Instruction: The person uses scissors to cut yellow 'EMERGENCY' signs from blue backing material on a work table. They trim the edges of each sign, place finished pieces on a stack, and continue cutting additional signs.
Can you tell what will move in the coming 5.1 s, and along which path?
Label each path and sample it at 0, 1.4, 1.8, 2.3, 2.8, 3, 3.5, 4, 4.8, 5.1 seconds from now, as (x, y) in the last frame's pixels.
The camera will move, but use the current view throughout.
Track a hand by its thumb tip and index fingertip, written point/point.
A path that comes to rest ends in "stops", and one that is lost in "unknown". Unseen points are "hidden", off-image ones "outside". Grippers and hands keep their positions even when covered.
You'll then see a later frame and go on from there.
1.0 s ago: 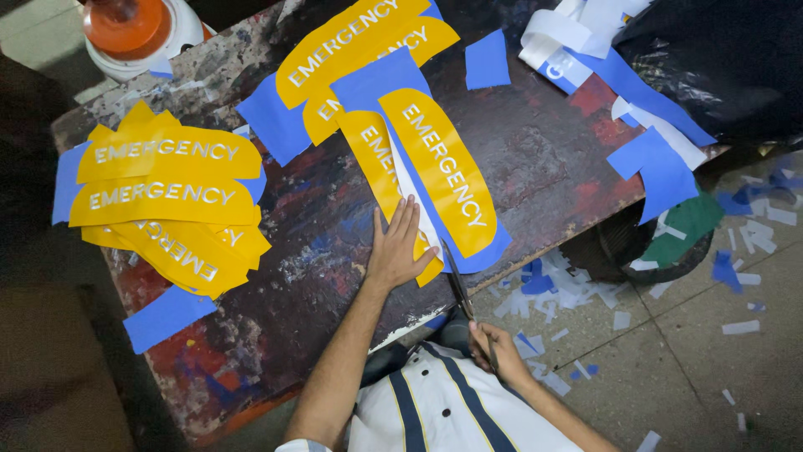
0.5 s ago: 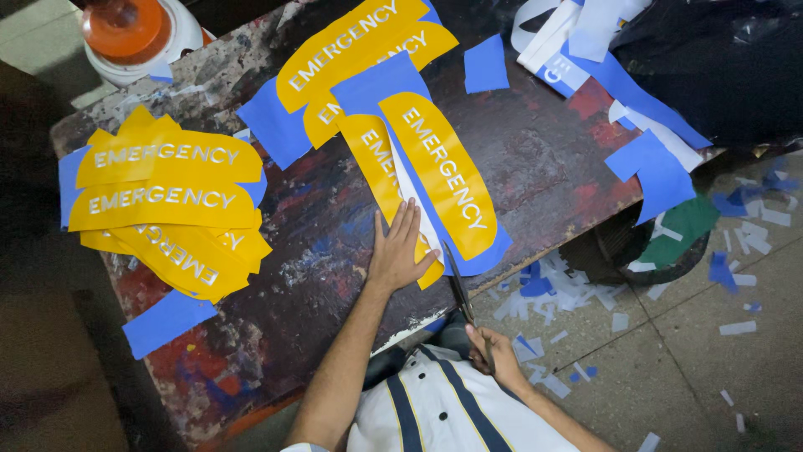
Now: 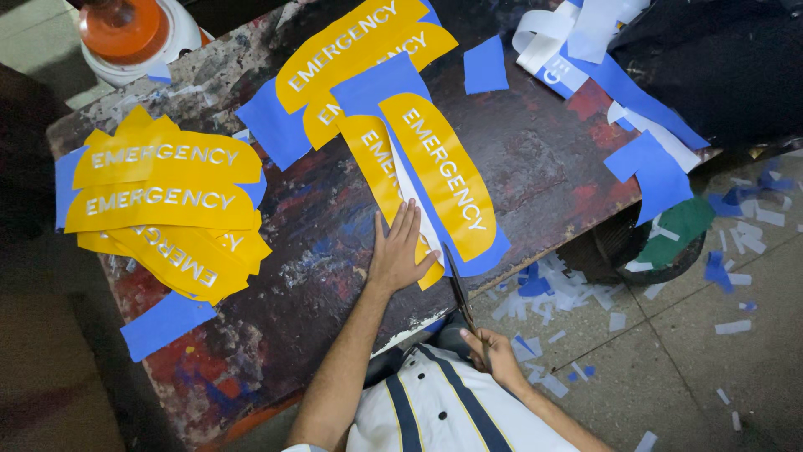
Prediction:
large metal scissors: (464, 308) (463, 287) (459, 275) (460, 276) (460, 278) (459, 277) (449, 258) (444, 253) (440, 245) (441, 245)
blue backing sheet with two yellow EMERGENCY signs: hidden (414, 173) (413, 174) (414, 173) (414, 174) (409, 177) (402, 176) stops
right hand: (465, 332)/(472, 348) (463, 307)/(474, 327) (462, 288)/(476, 311) (459, 291)/(475, 310) (460, 292)/(474, 313) (461, 291)/(476, 312) (453, 272)/(468, 295) (446, 272)/(464, 291) (443, 258)/(458, 281) (442, 262)/(456, 281)

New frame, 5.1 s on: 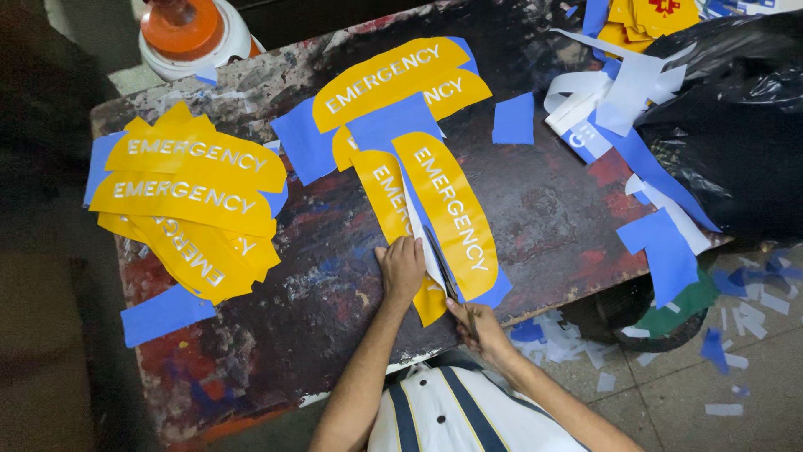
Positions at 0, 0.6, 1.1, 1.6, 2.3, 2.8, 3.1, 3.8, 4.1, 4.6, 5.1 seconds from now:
large metal scissors: (452, 284) (450, 275) (492, 301) (466, 299) (470, 346) (450, 327) (442, 318) (438, 314) (439, 314) (427, 294) (428, 294)
blue backing sheet with two yellow EMERGENCY signs: (422, 210) (416, 207) (415, 233) (420, 255) (416, 256) (413, 257) (413, 255) stops
left hand: (420, 241)/(415, 248) (418, 238)/(414, 245) (419, 264)/(414, 274) (427, 263)/(410, 252) (406, 276)/(405, 260) (404, 277)/(402, 262) (403, 276)/(396, 270) (402, 276)/(395, 271) (402, 276)/(395, 271) (400, 277)/(391, 263) (399, 277)/(389, 264)
right hand: (451, 302)/(462, 322) (454, 290)/(465, 315) (509, 319)/(514, 346) (471, 319)/(481, 343) (490, 355)/(498, 386) (464, 338)/(471, 368) (452, 326)/(458, 355) (445, 328)/(455, 353) (443, 330)/(457, 352) (435, 307)/(450, 334) (434, 309)/(451, 331)

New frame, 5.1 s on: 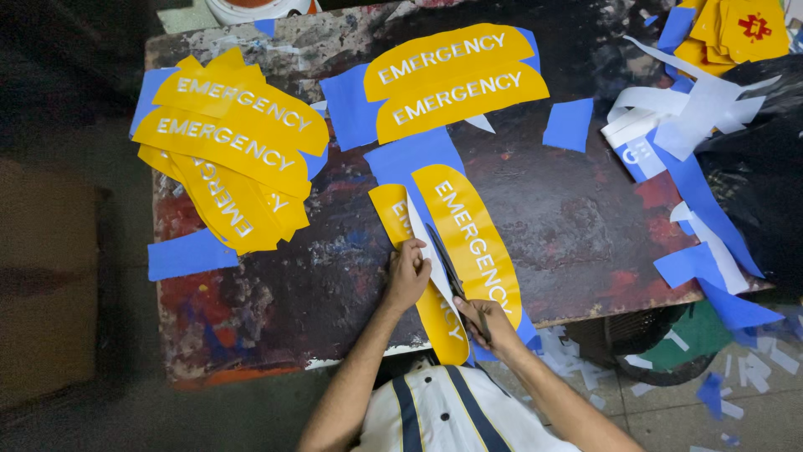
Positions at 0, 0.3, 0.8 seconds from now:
large metal scissors: (455, 284) (450, 267) (450, 267)
right hand: (459, 300)/(472, 325) (454, 279)/(466, 305) (449, 277)/(465, 301)

